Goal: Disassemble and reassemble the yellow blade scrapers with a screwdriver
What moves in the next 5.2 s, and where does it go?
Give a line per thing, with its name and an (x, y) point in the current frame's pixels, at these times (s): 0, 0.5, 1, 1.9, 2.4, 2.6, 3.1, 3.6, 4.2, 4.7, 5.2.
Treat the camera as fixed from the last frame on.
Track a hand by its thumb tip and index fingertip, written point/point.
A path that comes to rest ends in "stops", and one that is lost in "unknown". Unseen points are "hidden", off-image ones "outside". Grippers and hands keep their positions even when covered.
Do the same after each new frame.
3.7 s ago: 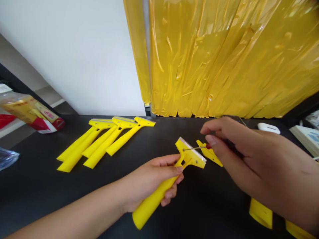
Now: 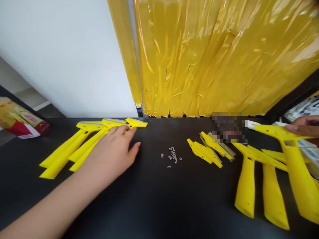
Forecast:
small screwdriver: hidden hidden hidden (209, 143) (206, 142) (205, 142) (205, 147) (206, 148) (202, 147) (203, 148) (206, 145)
yellow blade scraper: (132, 127) (128, 130) (156, 148) (156, 151) (147, 173) (146, 172) (151, 175) (152, 177) (156, 161) (152, 173) (151, 175)
left hand: (139, 142)/(136, 130) (127, 134)/(128, 128) (156, 155)/(161, 142) (160, 155)/(163, 144) (166, 155)/(171, 152) (166, 154)/(166, 154) (169, 159)/(171, 158) (169, 159)/(173, 157) (165, 154)/(168, 156) (168, 158)/(171, 154) (168, 159)/(173, 154)

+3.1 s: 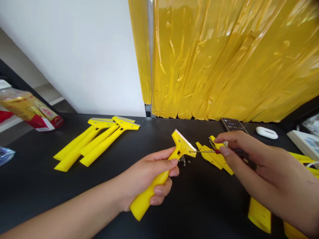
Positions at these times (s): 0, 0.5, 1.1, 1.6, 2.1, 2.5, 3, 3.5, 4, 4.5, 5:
small screwdriver: (219, 151) (220, 152) (214, 151) (216, 152) (220, 149) (216, 153) (216, 151) (216, 162) (221, 156) (218, 154) (218, 154)
yellow blade scraper: (162, 176) (163, 178) (166, 162) (162, 174) (162, 176) (163, 180) stops
left hand: (180, 161)/(182, 160) (180, 161)/(183, 160) (175, 155)/(177, 157) (178, 160)/(180, 156) (178, 160)/(183, 156) (183, 166)/(188, 163) (183, 167)/(186, 165) (185, 172)/(189, 171) stops
right hand: (222, 155)/(215, 145) (221, 153)/(217, 144) (215, 154)/(214, 146) (218, 152)/(214, 143) (224, 151)/(221, 143) (221, 158)/(215, 150) (220, 155)/(214, 147) (221, 168)/(216, 162) (222, 159)/(221, 149) (221, 165)/(215, 151) (221, 155)/(215, 140)

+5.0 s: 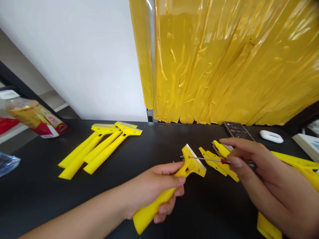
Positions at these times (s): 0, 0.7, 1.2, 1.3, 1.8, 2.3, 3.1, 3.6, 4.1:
small screwdriver: (224, 161) (223, 162) (227, 165) (225, 163) (242, 160) (221, 177) (225, 167) hidden hidden
yellow blade scraper: (169, 191) (169, 190) (170, 191) (170, 191) (168, 163) (178, 169) (182, 169) (170, 161) (167, 159)
yellow cover plate with blade: hidden hidden hidden hidden hidden (195, 160) (201, 155) (209, 152) (216, 150)
left hand: (189, 178)/(194, 176) (189, 179)/(193, 174) (191, 181)/(195, 178) (189, 182)/(195, 178) (177, 166)/(184, 149) (173, 177)/(181, 159) (174, 178)/(187, 157) (157, 176)/(186, 161) (160, 172)/(185, 159)
right hand: (227, 162)/(220, 147) (227, 168)/(220, 154) (231, 167)/(223, 152) (230, 168)/(225, 153) (241, 152)/(234, 156) (200, 174)/(215, 190) (206, 165)/(216, 182) unknown

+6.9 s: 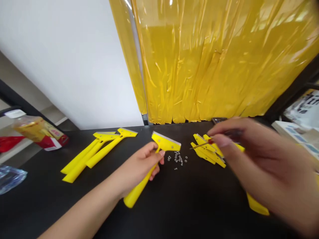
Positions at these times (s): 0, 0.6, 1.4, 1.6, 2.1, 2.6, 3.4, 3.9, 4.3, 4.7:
small screwdriver: hidden (202, 148) (203, 146) (203, 145) (200, 153) (203, 154) (205, 152) (204, 152) (206, 154) (203, 153)
yellow blade scraper: (149, 171) (157, 182) (157, 181) (157, 180) (154, 183) (155, 181) (157, 180) (158, 180) (159, 182) (159, 184)
left hand: (167, 152)/(161, 156) (175, 161)/(174, 162) (175, 164)/(174, 167) (175, 163)/(172, 166) (174, 161)/(171, 166) (174, 160)/(171, 165) (175, 161)/(172, 166) (175, 163)/(171, 164) (176, 165)/(173, 165) (177, 168)/(176, 169)

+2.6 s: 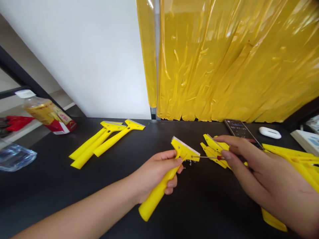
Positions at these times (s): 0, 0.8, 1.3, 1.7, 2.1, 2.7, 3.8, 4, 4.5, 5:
yellow blade scraper: (166, 179) (170, 178) (169, 179) (170, 180) (170, 183) (171, 185) stops
left hand: (185, 160)/(181, 164) (187, 161)/(183, 165) (187, 162)/(181, 162) (187, 165)/(182, 163) (189, 168)/(187, 168) (192, 170)/(191, 173) (192, 172)/(191, 174) stops
right hand: (222, 157)/(216, 143) (226, 155)/(220, 144) (224, 157)/(218, 147) (225, 156)/(220, 147) (225, 155)/(222, 150) (224, 162)/(219, 155) (223, 162)/(217, 151) (223, 162)/(219, 151) (222, 166)/(217, 155) (223, 159)/(216, 145)

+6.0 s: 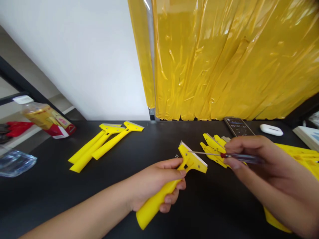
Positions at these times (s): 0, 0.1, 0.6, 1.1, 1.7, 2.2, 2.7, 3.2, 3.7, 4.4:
small screwdriver: (225, 155) (238, 158) (216, 166) (234, 152) hidden hidden (233, 150) (214, 151) stops
yellow blade scraper: (170, 187) (168, 182) (177, 163) (171, 156) (237, 172) (315, 189) hidden hidden hidden hidden
yellow blade scraper: (115, 140) (115, 140) (115, 140) (115, 140) (115, 140) (121, 136) (154, 189) (161, 184) (157, 179) (156, 181)
yellow cover plate with blade: hidden hidden (192, 157) (216, 148) (213, 147) stops
left hand: (190, 172)/(191, 171) (188, 168)/(190, 165) (171, 166)/(180, 150) (166, 164)/(173, 145) (149, 138)/(147, 130) (132, 135)/(133, 128) (181, 157)/(174, 153) (185, 161)/(178, 160) (182, 160)/(175, 159) (183, 163)/(178, 164)
right hand: (228, 160)/(224, 150) (236, 151)/(230, 153) (193, 171)/(205, 181) (224, 151)/(229, 156) unknown

